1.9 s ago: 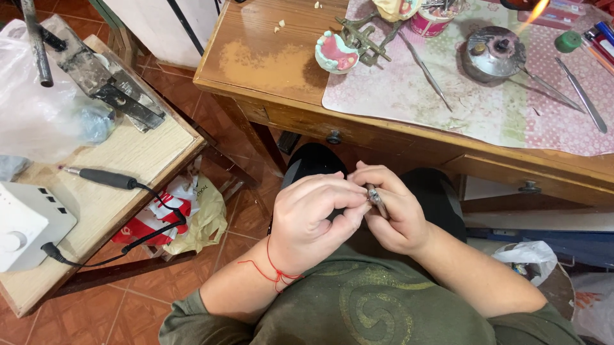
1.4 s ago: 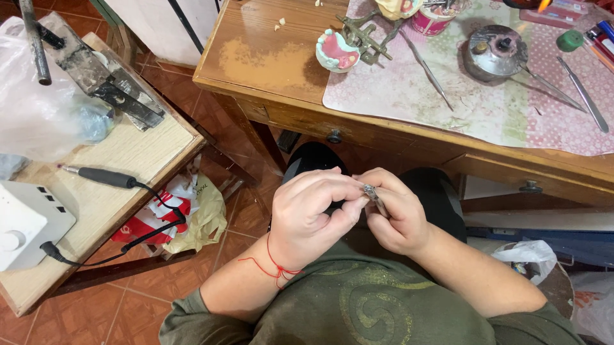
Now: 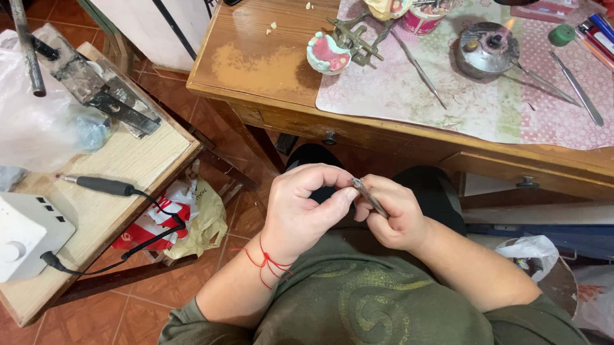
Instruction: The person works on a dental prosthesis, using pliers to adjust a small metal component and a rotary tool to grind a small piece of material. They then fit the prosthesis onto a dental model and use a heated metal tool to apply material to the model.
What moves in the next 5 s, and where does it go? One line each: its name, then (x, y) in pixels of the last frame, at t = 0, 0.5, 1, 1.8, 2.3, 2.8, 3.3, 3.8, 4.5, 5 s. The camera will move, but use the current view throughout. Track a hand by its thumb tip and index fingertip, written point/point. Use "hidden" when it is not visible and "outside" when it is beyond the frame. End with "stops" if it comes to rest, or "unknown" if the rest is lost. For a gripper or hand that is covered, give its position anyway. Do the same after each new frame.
steel pliers: (369, 197) (378, 197) (383, 189) (501, 68) (587, 60) (595, 92) outside outside hidden hidden
small wire clasp: (353, 183) (360, 182) (362, 175) hidden hidden hidden hidden (388, 79) (334, 68) (328, 65)
left hand: (351, 187)/(353, 185) (360, 190)/(359, 186) (363, 177)/(364, 179) (430, 72)/(434, 68) (402, 77)/(403, 75) (380, 87)/(385, 78) (385, 100)/(384, 98) (379, 65)/(386, 73) (300, 65)/(283, 51) (324, 67)/(322, 49)
right hand: (371, 207)/(358, 221) (373, 204)/(363, 218) (383, 200)/(366, 207) (476, 112)/(461, 103) (555, 107)/(538, 108) (586, 115)/(602, 113) (498, 97)/(503, 94) (396, 91)/(382, 96) (343, 66)/(339, 72) (334, 64)/(334, 73)

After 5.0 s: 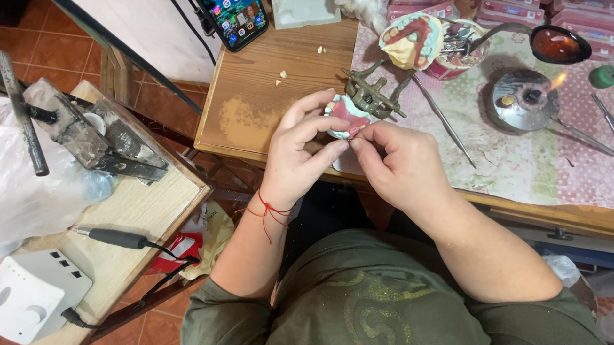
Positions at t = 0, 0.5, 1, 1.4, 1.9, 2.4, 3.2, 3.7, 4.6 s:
small wire clasp: (350, 140) (354, 136) (357, 132) (359, 129) (361, 127) (360, 127) (359, 128) hidden hidden
left hand: (346, 143)/(345, 126) (345, 141)/(345, 129) (346, 136)/(347, 126) (347, 133)/(349, 123) (346, 132)/(346, 123) (347, 134)/(347, 126) (345, 130)/(346, 128) (349, 134)/(348, 123) (360, 140)/(305, 74)
right hand: (357, 140)/(357, 148) (372, 130)/(372, 141) (362, 133)/(354, 119) (363, 130)/(355, 118) (363, 130)/(352, 117) (361, 131)/(349, 121) (362, 131)/(352, 122) (372, 138)/(356, 114) (420, 139)/(425, 103)

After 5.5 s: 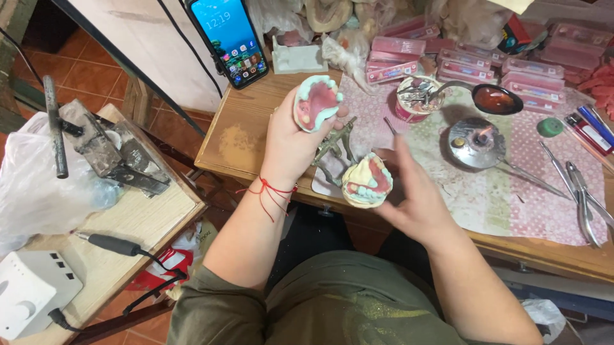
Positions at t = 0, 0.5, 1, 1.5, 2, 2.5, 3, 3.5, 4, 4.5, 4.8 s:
hinged articulator with dental models: (336, 142) (382, 173) (388, 178) (389, 180) (386, 180) (377, 169) (371, 163) (366, 157) (355, 158) stops
left hand: (336, 119)/(325, 82) (378, 141)/(386, 136) (372, 140)/(379, 144) (380, 140)/(384, 147) (385, 136)/(396, 140) (382, 143)/(386, 135) (369, 142)/(373, 125) (355, 145)/(357, 119) (339, 143)/(331, 126) stops
right hand: (364, 208)/(400, 137) (380, 207)/(415, 132) (384, 203)/(404, 145) (384, 200)/(410, 149) (382, 198)/(411, 150) (373, 204)/(404, 140) (374, 199)/(397, 135) (366, 151)/(370, 115) (345, 120)/(341, 115) (349, 117)/(338, 119) (345, 118)/(337, 120)

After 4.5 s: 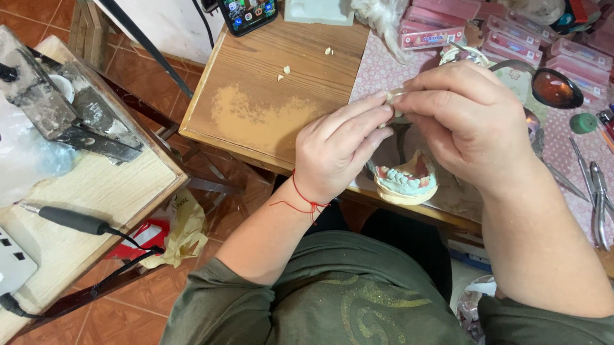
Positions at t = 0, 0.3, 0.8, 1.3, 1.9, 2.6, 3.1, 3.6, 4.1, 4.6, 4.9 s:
hinged articulator with dental models: (403, 150) (403, 150) (403, 150) (405, 151) (407, 150) (407, 150) (405, 150) (403, 146) (404, 144) (407, 127) (408, 126)
left hand: (389, 125)/(387, 111) (389, 125)/(388, 112) (386, 125)/(390, 113) (388, 127)/(390, 112) (389, 129)/(393, 113) (388, 127)/(393, 112) (386, 128)/(382, 105) (391, 137)/(378, 92) (395, 128)/(386, 111) (360, 142)/(355, 117) (283, 90)/(279, 75)
right hand: (412, 99)/(399, 100) (407, 100)/(395, 102) (414, 102)/(400, 105) (411, 103)/(405, 98) (410, 110)/(407, 97) (407, 109)/(403, 99) (409, 109)/(408, 94) (427, 140)/(447, 81) (406, 208)/(455, 128) (406, 194)/(458, 122) (451, 191)/(473, 121)

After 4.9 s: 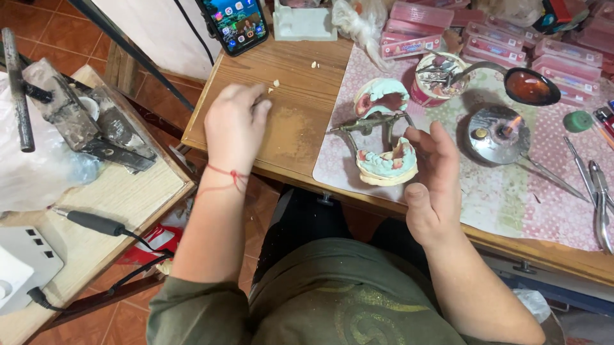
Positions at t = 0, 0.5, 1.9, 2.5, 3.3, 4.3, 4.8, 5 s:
small ivory denture tooth: (270, 90) hidden (419, 232) (422, 234) (408, 229) (415, 222) (416, 228) (412, 222)
left hand: (268, 104)/(264, 91) (276, 98)/(271, 94) (447, 249)/(458, 248) (447, 247)/(456, 250) (439, 245)/(434, 235) (428, 226)/(441, 230) (432, 232)/(440, 236) (428, 228)/(438, 230)
right hand: (410, 190)/(435, 125) (417, 186)/(435, 131) (457, 249)/(442, 252) (456, 245)/(444, 254) (441, 243)/(428, 253) (436, 236)/(426, 236) (434, 228)/(430, 236) (436, 236)/(427, 244)

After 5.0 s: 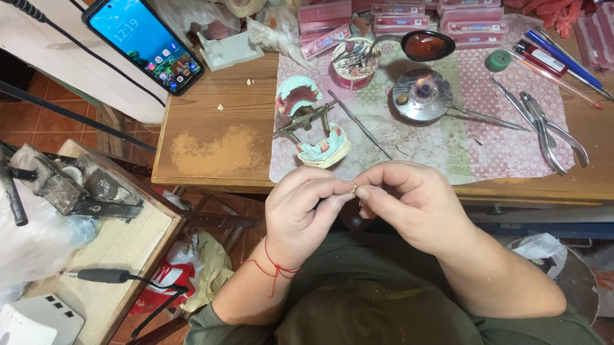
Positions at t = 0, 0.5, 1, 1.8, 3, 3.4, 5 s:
small ivory denture tooth: (354, 190) (355, 191) (357, 187) (354, 190) (322, 200) (307, 213) hidden
left hand: (344, 186)/(351, 186) (344, 189)/(351, 189) (342, 185)/(353, 185) (349, 188)/(351, 184) (317, 203)/(324, 197) (305, 216)/(309, 211) (124, 308)/(122, 305)
right hand: (360, 193)/(355, 203) (357, 197)/(354, 204) (357, 190)/(356, 198) (358, 190)/(356, 197) (448, 28)/(434, 22) (458, 19)/(447, 21) (369, 141)/(356, 139)

